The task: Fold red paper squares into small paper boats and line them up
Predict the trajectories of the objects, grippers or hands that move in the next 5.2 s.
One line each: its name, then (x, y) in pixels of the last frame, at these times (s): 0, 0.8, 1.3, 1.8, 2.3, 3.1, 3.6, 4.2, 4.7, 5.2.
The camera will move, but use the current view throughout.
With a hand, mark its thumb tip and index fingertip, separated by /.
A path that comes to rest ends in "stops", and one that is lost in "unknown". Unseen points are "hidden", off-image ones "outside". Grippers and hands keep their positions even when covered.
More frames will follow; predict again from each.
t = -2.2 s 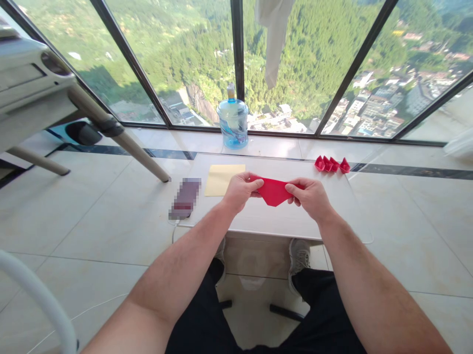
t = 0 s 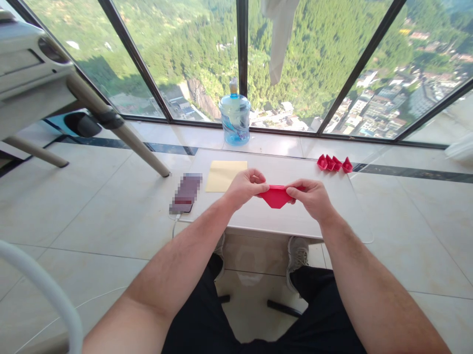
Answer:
folded red paper: (276, 196) (276, 194) (276, 197) (277, 196) (274, 200) (273, 203) (275, 203) (276, 202) (277, 200) (288, 191)
left hand: (271, 188)/(264, 183) (272, 190)/(274, 189) (275, 192)/(272, 192) (276, 190)/(272, 192) (279, 191)/(274, 191) (279, 192)/(273, 193) stops
right hand: (287, 190)/(286, 190) (283, 187)/(282, 183) (281, 189)/(280, 189) (283, 186)/(281, 185) (280, 186)/(281, 191) (277, 188)/(278, 189) (280, 185)/(281, 192) (284, 181)/(282, 185) (277, 186)/(279, 189) (293, 176)/(297, 183)

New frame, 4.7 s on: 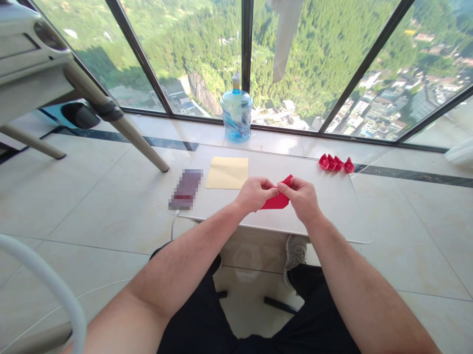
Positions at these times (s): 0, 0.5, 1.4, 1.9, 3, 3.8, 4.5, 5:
folded red paper: (278, 199) (289, 190) (298, 187) (281, 194) (284, 190) (273, 182) stops
left hand: (280, 191)/(274, 193) (278, 191)/(272, 193) (266, 178)/(263, 185) (280, 189)/(272, 193) (278, 188)/(274, 193) (267, 183)/(265, 188) (284, 190)/(276, 184) (274, 192)/(278, 173)
right hand: (279, 184)/(280, 187) (295, 175)/(298, 182) (307, 172)/(312, 178) (276, 187)/(279, 188) (279, 184)/(281, 186) (311, 169)/(311, 176) (275, 184)/(275, 185) (278, 187)/(275, 181)

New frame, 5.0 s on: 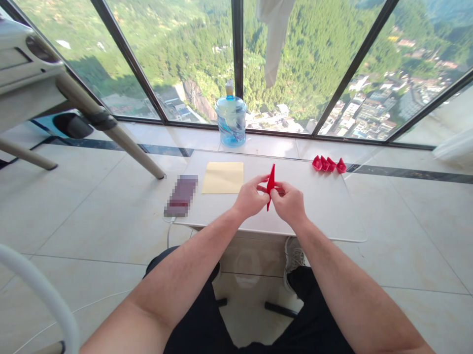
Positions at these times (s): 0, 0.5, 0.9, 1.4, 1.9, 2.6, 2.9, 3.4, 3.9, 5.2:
folded red paper: (271, 185) (273, 188) (276, 191) (272, 192) (272, 192) (263, 177) (268, 184) (272, 194) stops
left hand: (269, 195)/(272, 176) (276, 201)/(279, 177) (271, 200)/(277, 178) (265, 193)/(273, 178) (269, 180)/(268, 173) (257, 173)/(252, 168) (266, 186)/(262, 172) (276, 184)/(271, 188) (272, 181)/(265, 178) (273, 185)/(270, 184)
right hand: (272, 190)/(269, 184) (276, 191)/(275, 190) (278, 187)/(275, 186) (280, 191)/(271, 179) (282, 190)/(272, 179) (279, 179)/(278, 180) (280, 179)/(279, 179) (276, 184)/(275, 185) (272, 185)/(274, 188) (276, 186)/(273, 184)

